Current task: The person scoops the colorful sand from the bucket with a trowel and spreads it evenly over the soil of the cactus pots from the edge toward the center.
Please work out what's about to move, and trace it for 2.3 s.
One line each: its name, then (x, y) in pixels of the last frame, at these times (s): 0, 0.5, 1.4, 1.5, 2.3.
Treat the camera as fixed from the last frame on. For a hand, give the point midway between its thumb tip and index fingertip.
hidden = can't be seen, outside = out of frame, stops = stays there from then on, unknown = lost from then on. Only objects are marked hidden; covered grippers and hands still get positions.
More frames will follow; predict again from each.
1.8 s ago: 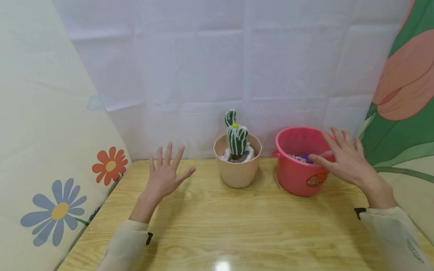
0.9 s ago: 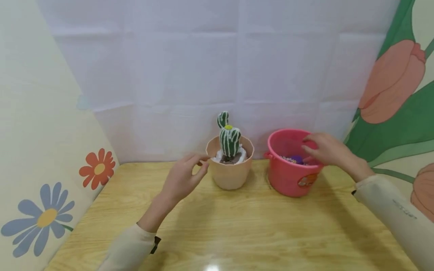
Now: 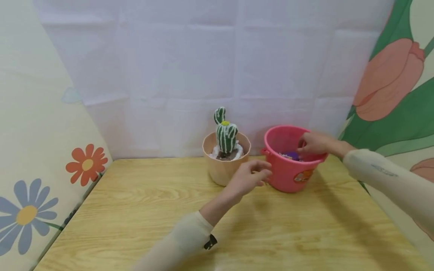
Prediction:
purple plastic trowel: (294, 156) (292, 156) (292, 155) (293, 155) (302, 143)

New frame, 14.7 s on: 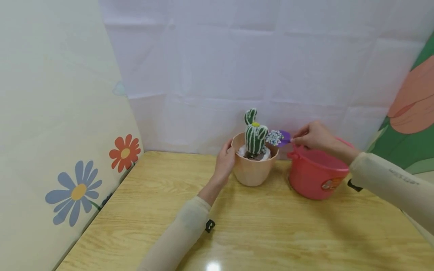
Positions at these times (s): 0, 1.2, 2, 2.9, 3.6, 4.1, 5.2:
purple plastic trowel: (283, 138) (283, 133) (302, 135) (322, 143) (334, 147) (333, 150) (322, 152)
left hand: (219, 142) (219, 142) (221, 138) (240, 142) (276, 153) (281, 153) (287, 153)
right hand: (277, 140) (279, 136) (298, 142) (319, 150) (329, 151) (328, 152) (317, 153)

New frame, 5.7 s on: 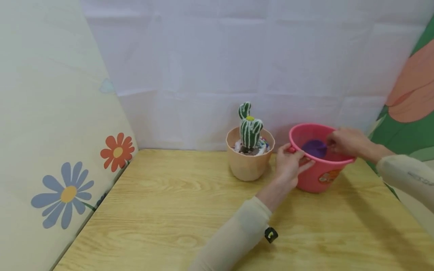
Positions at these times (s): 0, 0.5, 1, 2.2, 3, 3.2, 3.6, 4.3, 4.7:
purple plastic trowel: (316, 148) (315, 151) (313, 151) (315, 154) (320, 154) (320, 153) (322, 153) (322, 148) (326, 146)
right hand: (313, 149) (310, 154) (308, 154) (308, 157) (316, 152) (318, 152) (320, 150) (322, 149) (326, 148)

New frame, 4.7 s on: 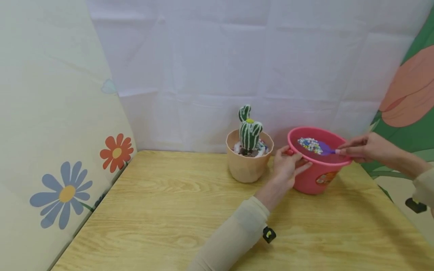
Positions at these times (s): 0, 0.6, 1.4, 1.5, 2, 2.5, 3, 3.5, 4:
left hand: (281, 149) (282, 149) (279, 151) (278, 151) (278, 150) (280, 151) (280, 154) (267, 152) unknown

